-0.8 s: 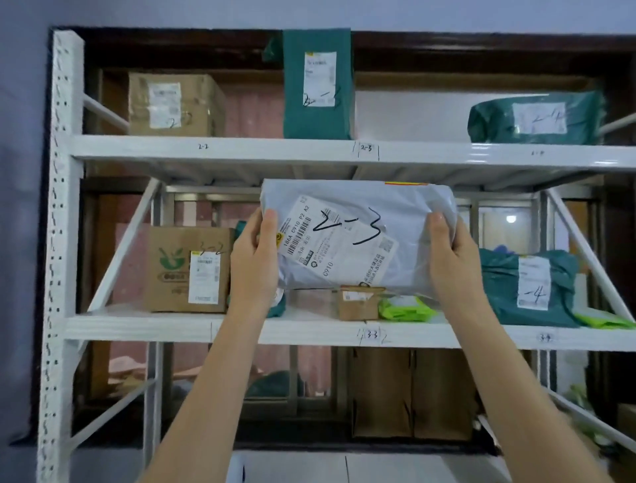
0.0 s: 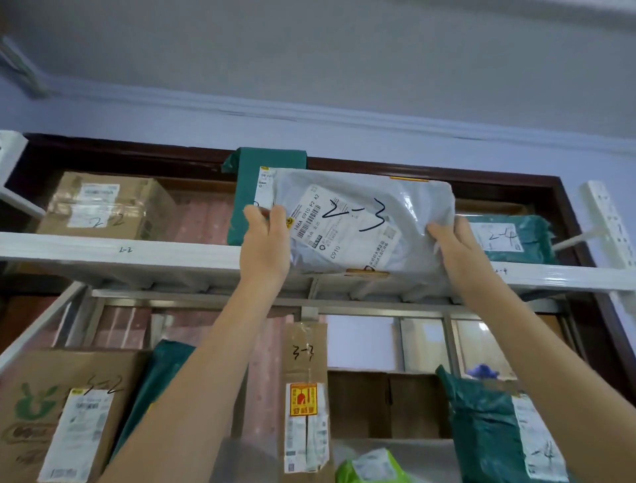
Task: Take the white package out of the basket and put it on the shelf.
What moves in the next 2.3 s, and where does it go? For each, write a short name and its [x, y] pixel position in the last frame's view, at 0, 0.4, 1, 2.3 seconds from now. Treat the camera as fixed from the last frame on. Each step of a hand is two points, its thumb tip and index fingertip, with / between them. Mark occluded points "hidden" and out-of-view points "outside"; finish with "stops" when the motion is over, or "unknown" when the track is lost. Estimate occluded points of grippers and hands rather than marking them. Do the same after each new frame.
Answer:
white plastic mailer package marked 2-3: [363, 223] [393, 216] [376, 225] [358, 230]
left hand: [277, 203]/[273, 214] [344, 198]/[334, 206] [342, 223]/[326, 222] [319, 233]/[303, 230]
right hand: [431, 221]/[427, 221] [446, 213]/[441, 214] [414, 225]/[419, 221] [386, 242]/[407, 233]

